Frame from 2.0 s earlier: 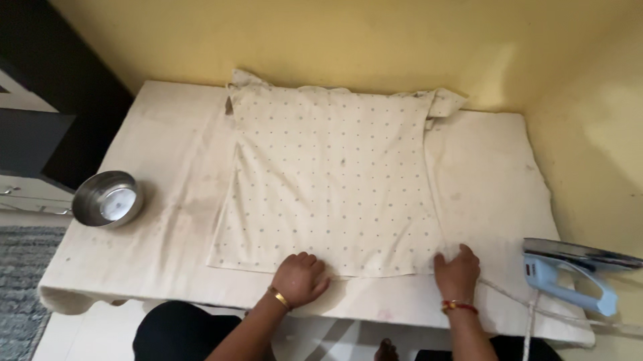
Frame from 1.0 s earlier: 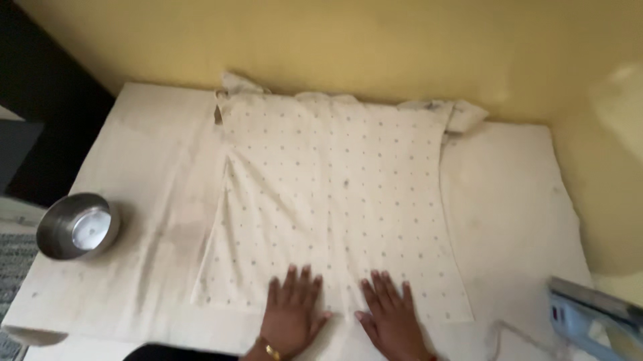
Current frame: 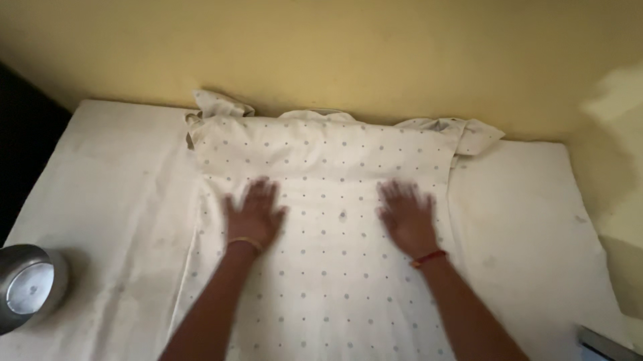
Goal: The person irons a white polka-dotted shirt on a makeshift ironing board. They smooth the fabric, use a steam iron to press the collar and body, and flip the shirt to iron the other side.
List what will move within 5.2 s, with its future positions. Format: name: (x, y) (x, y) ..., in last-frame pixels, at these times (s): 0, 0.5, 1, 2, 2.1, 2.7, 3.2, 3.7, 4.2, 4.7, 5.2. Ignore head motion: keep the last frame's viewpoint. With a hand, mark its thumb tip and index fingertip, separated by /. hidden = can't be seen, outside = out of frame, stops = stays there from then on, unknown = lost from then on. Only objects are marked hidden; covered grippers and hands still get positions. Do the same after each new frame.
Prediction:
white polka-dotted shirt: (327, 239) (327, 245) (331, 241) (335, 249) (335, 249) (323, 240) (330, 237) (325, 242) (327, 242) stops
light blue electric iron: (613, 350) (613, 350) (613, 350) outside (640, 332) (402, 334) (388, 347) (415, 357) outside (395, 353) outside
left hand: (282, 211)/(272, 184) (326, 246)/(322, 216) (243, 264)/(218, 238) outside/(251, 341) (214, 346)/(204, 322) (196, 345)/(179, 347) (195, 346)/(178, 346) (184, 346)/(172, 356) (177, 342)/(174, 348) (173, 343)/(167, 343) outside
right hand: (383, 210)/(389, 186) (342, 241)/(341, 215) (453, 259)/(473, 239) outside outside outside/(378, 354) outside outside outside outside/(374, 360) outside

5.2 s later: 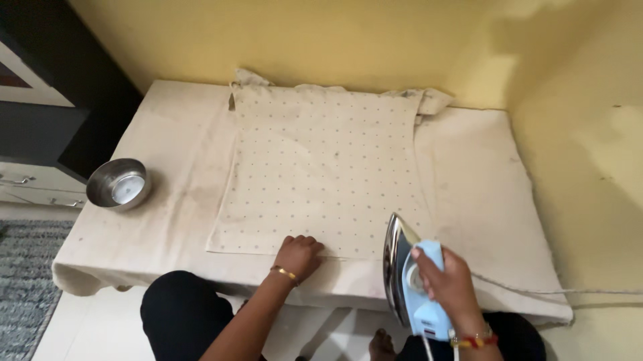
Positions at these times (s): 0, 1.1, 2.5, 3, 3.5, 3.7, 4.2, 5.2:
light blue electric iron: (417, 284) (415, 312) (415, 311) (520, 204) (521, 213) stops
left hand: (315, 258)/(315, 253) (313, 263)/(314, 262) (325, 258)/(318, 257) (327, 253)/(319, 255) (328, 255)/(320, 258) (328, 256)/(321, 258) (328, 256)/(320, 259) (291, 263)/(294, 255)
right hand: (414, 252)/(418, 265) (413, 285)/(416, 297) (416, 283)/(421, 297) (541, 198)/(528, 209) (530, 229)/(526, 237) (483, 235)/(499, 235) (415, 248)/(416, 243) (441, 260)/(444, 261)

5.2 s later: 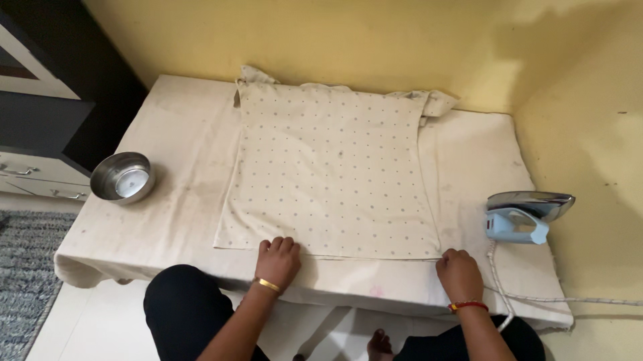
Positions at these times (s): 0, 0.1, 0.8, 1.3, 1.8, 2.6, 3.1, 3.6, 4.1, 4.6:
light blue electric iron: (524, 216) (524, 216) (524, 216) (523, 210) (413, 211) (365, 210) (398, 200) (418, 230) (423, 240) (389, 234)
left hand: (292, 256)/(296, 249) (290, 254)/(294, 249) (322, 247)/(322, 223) (348, 278)/(348, 245) (333, 247)/(327, 221) (331, 250)/(330, 221) (356, 251)/(351, 223) (359, 252)/(352, 222) (358, 251)/(352, 224) (235, 219)/(217, 208)
right hand: (442, 259)/(445, 261) (442, 260)/(445, 261) (478, 255)/(487, 265) (509, 234)/(536, 236) (426, 190)/(425, 193) (361, 180)/(374, 179) (401, 170)/(413, 173) (426, 195)/(438, 196) (434, 201)/(444, 205) (380, 225)/(381, 214)

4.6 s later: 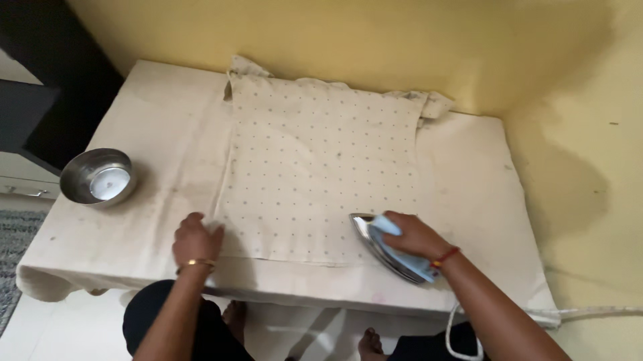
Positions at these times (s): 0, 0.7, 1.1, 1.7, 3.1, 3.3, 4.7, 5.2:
light blue electric iron: (395, 249) (304, 244) (315, 244) (264, 240) (249, 157) (233, 188) (310, 238) (536, 254)
left hand: (229, 229)/(208, 217) (225, 243)/(211, 249) (222, 245)/(209, 251) (227, 217)/(214, 237) (222, 225)/(217, 234) (201, 208)/(201, 223) (189, 198)/(190, 211) (358, 253)/(354, 254)
right hand: (382, 238)/(382, 225) (290, 250)/(292, 242) (302, 248)/(302, 239) (264, 208)/(276, 206) (241, 122)/(248, 111) (230, 156)/(237, 140) (310, 213)/(323, 198) (540, 257)/(559, 245)

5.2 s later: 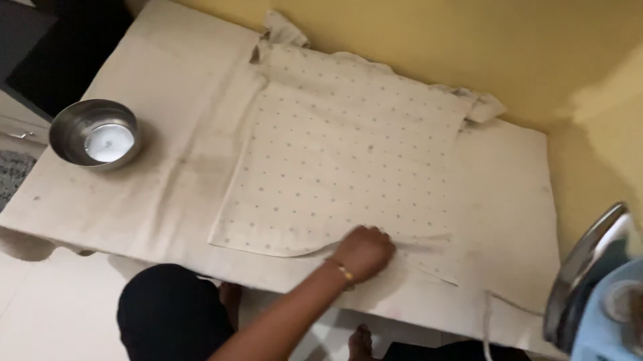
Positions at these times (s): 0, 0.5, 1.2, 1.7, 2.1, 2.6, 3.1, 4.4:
light blue electric iron: (598, 296) (583, 356) (531, 296) (523, 301) (537, 345) (528, 356) (461, 268) (411, 219)
left hand: (381, 255)/(377, 255) (414, 277)/(413, 273) (158, 142)/(123, 125) (119, 139)/(134, 152) (404, 267)/(400, 255) (424, 279)/(420, 245) (347, 286)/(349, 280) (199, 215)/(198, 211)
right hand: (598, 298)/(621, 287) (605, 349)/(616, 336) (541, 285)/(553, 276) (533, 296)/(546, 290) (554, 340)/(568, 332) (541, 354)/(554, 340) (476, 234)/(473, 232) (422, 184)/(428, 187)

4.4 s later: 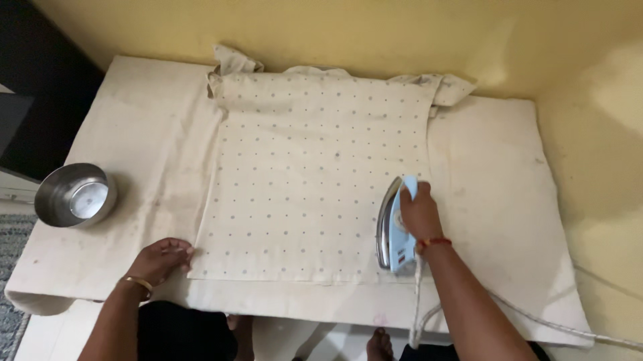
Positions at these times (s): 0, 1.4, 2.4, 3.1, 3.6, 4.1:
light blue electric iron: (399, 226) (402, 247) (377, 264) (374, 265) (421, 267) (357, 217)
left hand: (190, 251)/(191, 247) (208, 258)/(196, 263) (206, 261)/(204, 257) (204, 262)/(202, 255) (207, 257)/(199, 251) (324, 260)/(320, 230)
right hand: (404, 187)/(413, 189) (406, 210)/(416, 208) (377, 274)/(366, 262) (377, 278)/(367, 266) (408, 259)/(401, 248) (355, 187)/(365, 173)

